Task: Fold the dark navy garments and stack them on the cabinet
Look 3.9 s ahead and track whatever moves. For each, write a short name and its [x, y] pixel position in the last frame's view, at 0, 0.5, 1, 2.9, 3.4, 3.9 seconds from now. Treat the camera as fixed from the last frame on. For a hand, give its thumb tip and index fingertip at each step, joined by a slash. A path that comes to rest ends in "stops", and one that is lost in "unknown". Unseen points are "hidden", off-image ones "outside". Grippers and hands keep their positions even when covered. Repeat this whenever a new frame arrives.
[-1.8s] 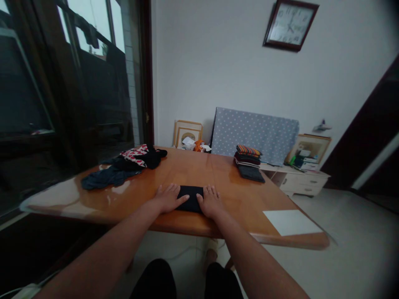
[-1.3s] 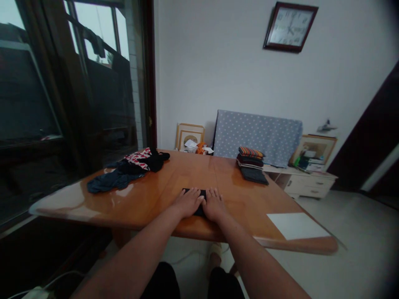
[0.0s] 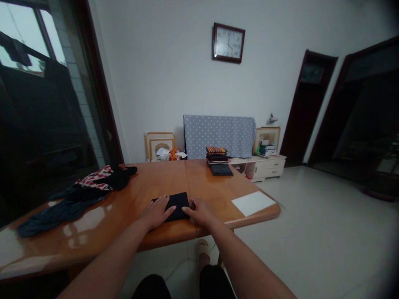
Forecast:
folded dark navy garment: [172, 207] [172, 207] [172, 207] [171, 208] [171, 205] [185, 185]

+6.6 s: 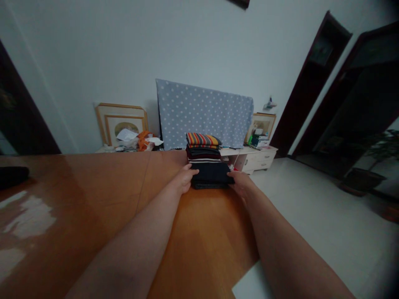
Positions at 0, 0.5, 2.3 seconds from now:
left hand: [200, 171]/[199, 161] [187, 163]/[193, 165] [211, 175]/[211, 168]
right hand: [228, 173]/[228, 170] [233, 170]/[230, 169] [234, 166]/[231, 165]

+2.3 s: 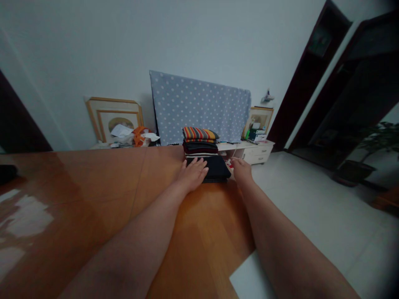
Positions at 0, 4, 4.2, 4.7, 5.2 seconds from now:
left hand: [208, 169]/[208, 163] [182, 160]/[185, 164] [187, 160]/[187, 162] [202, 168]/[201, 167] [207, 170]/[207, 165]
right hand: [231, 160]/[228, 158] [231, 184]/[232, 175] [231, 182]/[232, 178] [231, 183]/[229, 181] [230, 183]/[228, 176]

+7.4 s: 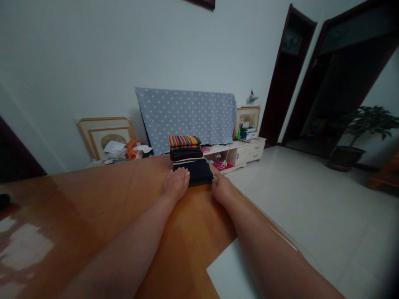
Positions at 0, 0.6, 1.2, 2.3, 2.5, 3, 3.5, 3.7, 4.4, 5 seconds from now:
left hand: [188, 174]/[189, 171] [170, 171]/[174, 172] [151, 198]/[151, 194] [36, 289]/[49, 288] [37, 290]/[47, 289] [39, 286]/[48, 287] [41, 285]/[51, 285] [42, 284]/[49, 287] [43, 284]/[51, 285] [44, 283]/[52, 284]

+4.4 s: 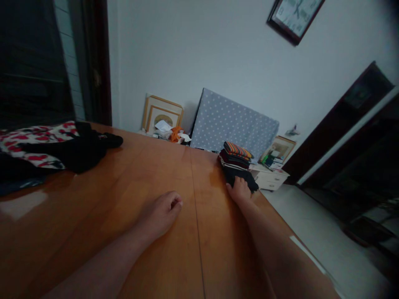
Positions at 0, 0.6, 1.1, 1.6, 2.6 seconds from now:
right hand: [228, 184]/[236, 178] [231, 187]/[236, 176] [232, 193]/[233, 185] [243, 187]/[242, 176] [242, 187]/[239, 178]

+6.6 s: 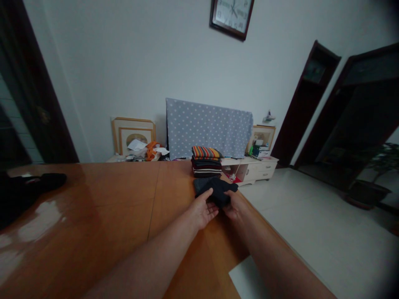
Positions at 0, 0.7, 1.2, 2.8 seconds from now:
folded dark navy garment: [219, 191] [212, 182] stops
left hand: [211, 189]/[214, 197] [207, 181]/[203, 175] [196, 177]/[197, 178] [204, 184]/[202, 177]
right hand: [224, 193]/[223, 190] [220, 180]/[217, 178] [221, 181]/[220, 180] [234, 181]/[233, 182]

